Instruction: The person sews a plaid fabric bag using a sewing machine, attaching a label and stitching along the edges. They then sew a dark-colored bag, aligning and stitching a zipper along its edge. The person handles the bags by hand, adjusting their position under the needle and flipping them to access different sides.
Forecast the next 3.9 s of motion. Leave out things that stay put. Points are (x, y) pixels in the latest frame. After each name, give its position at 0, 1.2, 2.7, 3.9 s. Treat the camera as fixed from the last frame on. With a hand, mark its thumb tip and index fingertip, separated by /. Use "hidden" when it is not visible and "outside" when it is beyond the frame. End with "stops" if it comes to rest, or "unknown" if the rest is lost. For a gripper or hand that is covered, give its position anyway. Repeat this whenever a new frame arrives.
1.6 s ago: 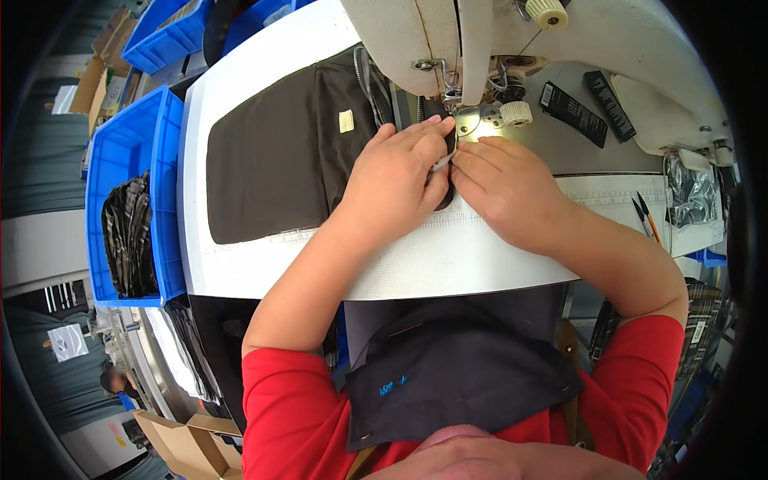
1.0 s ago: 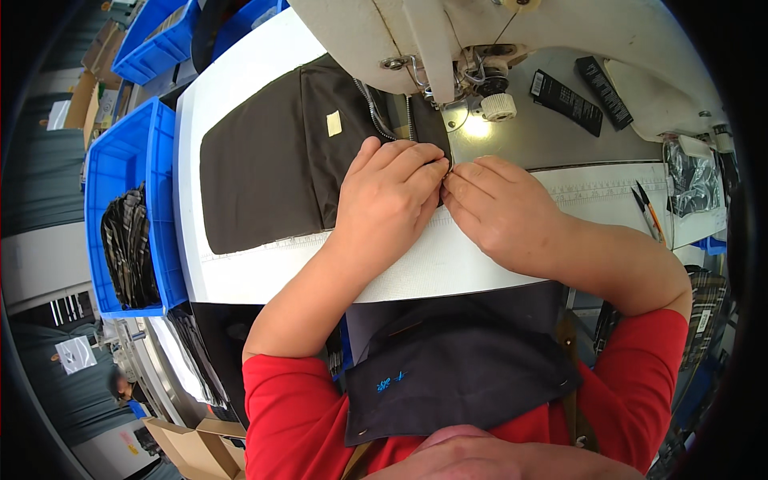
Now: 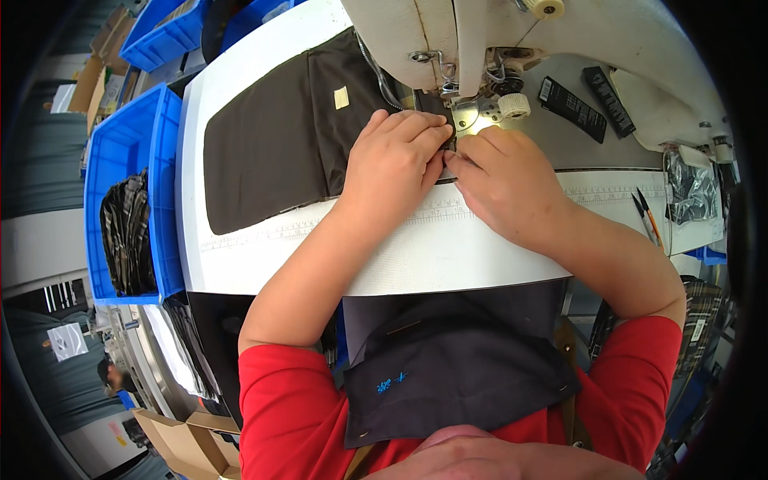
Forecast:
plaid zippered bag panel with dark lining: (314, 130) (311, 129) (311, 140) (308, 190)
left hand: (434, 150)/(444, 132) (430, 147)/(438, 138) (420, 143)/(440, 128) (438, 134)/(443, 118)
right hand: (465, 181)/(455, 163) (470, 175)/(454, 157) (474, 163)/(456, 134) (471, 158)/(463, 138)

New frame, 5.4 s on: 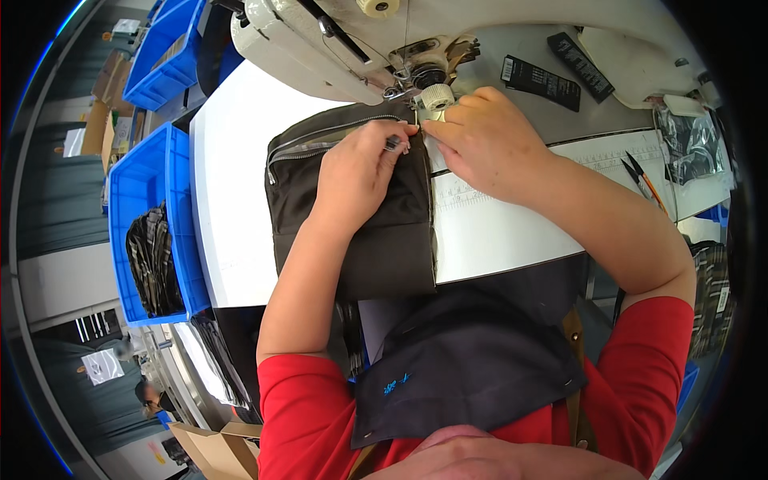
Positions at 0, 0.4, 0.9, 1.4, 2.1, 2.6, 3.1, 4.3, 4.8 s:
plaid zippered bag panel with dark lining: (366, 238) (363, 238) (367, 238) (365, 242) (370, 249) (373, 246) (379, 247) (382, 226) (380, 232)
left hand: (399, 147)/(397, 136) (398, 140)/(394, 130) (394, 142)/(393, 134) (397, 158)/(405, 149) (409, 163)/(415, 148) (411, 154)/(407, 138) (411, 152)/(412, 138) (381, 129)/(385, 119) (390, 143)/(407, 127)
right hand: (445, 148)/(444, 140) (430, 177)/(431, 151) (436, 209)/(443, 182) (447, 184)/(437, 168) (456, 150)/(432, 127) (453, 144)/(429, 124) (457, 139)/(430, 118) (455, 159)/(427, 144) (450, 159)/(446, 153)

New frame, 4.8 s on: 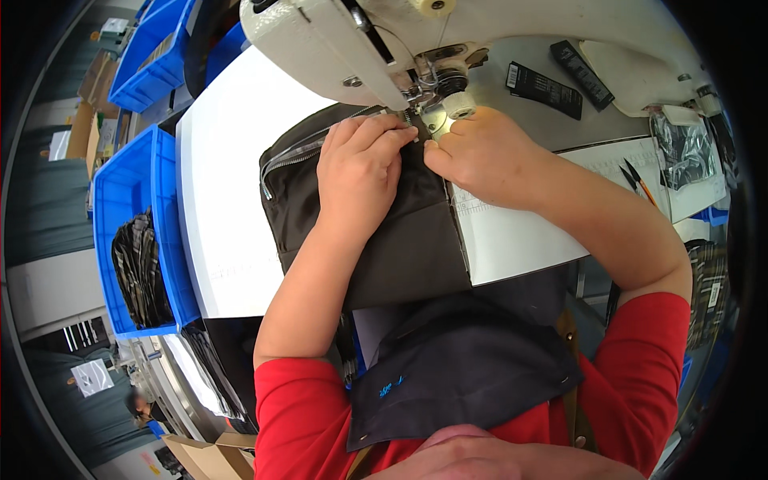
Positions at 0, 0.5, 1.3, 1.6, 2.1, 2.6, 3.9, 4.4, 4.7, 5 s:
plaid zippered bag panel with dark lining: (380, 240) (372, 248) (362, 230) (369, 240) (371, 242) (366, 240) (366, 212) (357, 207) stops
left hand: (390, 148)/(409, 132) (390, 152)/(408, 130) (370, 132)/(383, 110) (397, 169)/(409, 154) (397, 171)/(402, 163) (410, 178)/(423, 155) (405, 126)/(400, 103) (401, 182)/(420, 156) (404, 181)/(422, 155) (409, 180)/(426, 157)
right hand: (451, 165)/(447, 159) (449, 179)/(436, 147) (447, 174)/(446, 158) (450, 192)/(451, 190) (454, 195)/(455, 190) (457, 199)/(459, 195) (443, 150)/(437, 119) (457, 204)/(446, 169) (456, 211)/(453, 177) (458, 199)/(448, 173)

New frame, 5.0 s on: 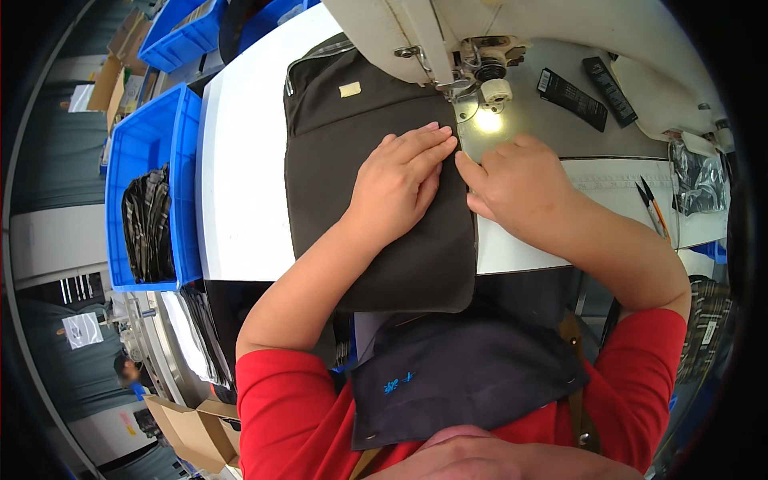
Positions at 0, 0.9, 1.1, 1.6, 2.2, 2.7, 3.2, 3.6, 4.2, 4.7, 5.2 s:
plaid zippered bag panel with dark lining: (378, 180) (384, 153) (387, 156) (393, 170) (404, 193) (398, 197) (396, 196) (394, 171) (382, 170) (373, 170) (378, 161)
left hand: (434, 165)/(454, 144) (400, 85)/(400, 74) (392, 38)/(388, 27) (355, 15)/(348, 4) (342, 139)/(344, 151) (340, 146)/(343, 160) (333, 136)/(335, 136) (361, 111)/(344, 82) (438, 239)/(441, 198) (432, 249)/(440, 222) (435, 249)/(448, 217)
right hand: (479, 190)/(472, 163) (487, 158)/(467, 134) (481, 164)/(462, 137) (481, 157)/(460, 132) (489, 137)/(478, 127) (487, 133)/(476, 122) (487, 132)/(476, 122) (483, 131)/(475, 120) (500, 241)/(492, 224) (473, 261)/(473, 248) (471, 265)/(469, 252)

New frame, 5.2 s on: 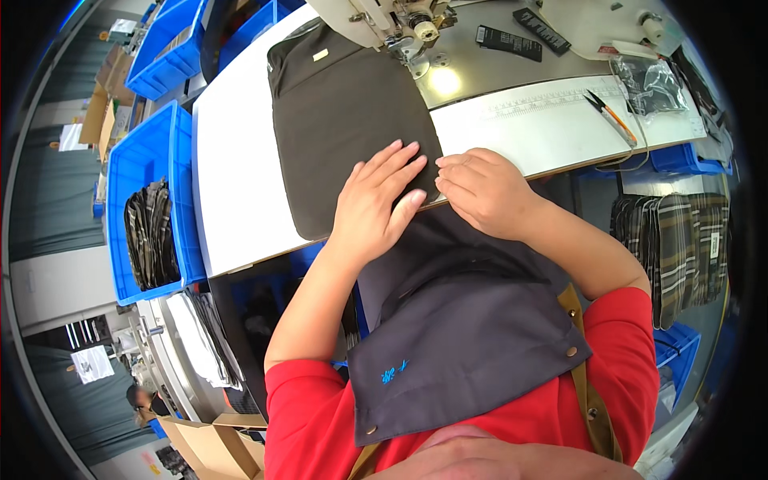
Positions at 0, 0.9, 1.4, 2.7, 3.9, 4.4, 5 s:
plaid zippered bag panel with dark lining: (352, 122) (340, 99) (333, 80) (320, 74) (314, 107) (313, 144) (312, 147)
left hand: (415, 189)/(421, 160) (417, 133)/(419, 102) (405, 101)/(392, 84) (370, 101)/(398, 85) (414, 98)/(398, 69) (412, 108)/(403, 79) (410, 93)/(404, 70)
right hand: (452, 198)/(446, 185) (454, 175)/(436, 157) (445, 137)/(426, 122) (434, 95)/(416, 86) (430, 87)/(418, 80) (430, 86)/(422, 78) (434, 84)/(422, 74)

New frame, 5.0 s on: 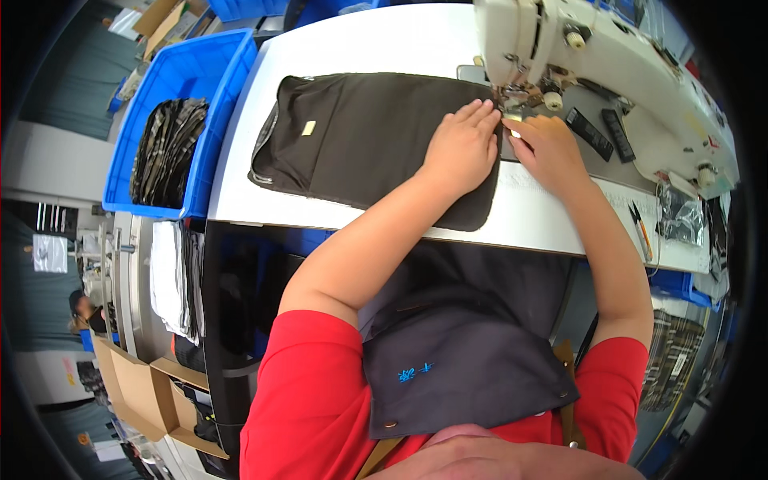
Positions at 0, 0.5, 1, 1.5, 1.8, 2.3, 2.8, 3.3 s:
plaid zippered bag panel with dark lining: (378, 138) (369, 131) (382, 132) (476, 328) (416, 190) (408, 195) stops
left hand: (492, 135)/(495, 112) (503, 139)/(507, 128) (488, 247)/(513, 188) (381, 339)/(490, 284) (322, 62)/(325, 46) (463, 169)/(461, 127) unknown
right hand: (516, 137)/(509, 124) (525, 132)/(520, 122) (531, 129)/(527, 118) (468, 191)/(458, 172) (454, 254)/(443, 253) (484, 251)/(456, 253) (455, 295)/(449, 288) (476, 283)/(490, 276)

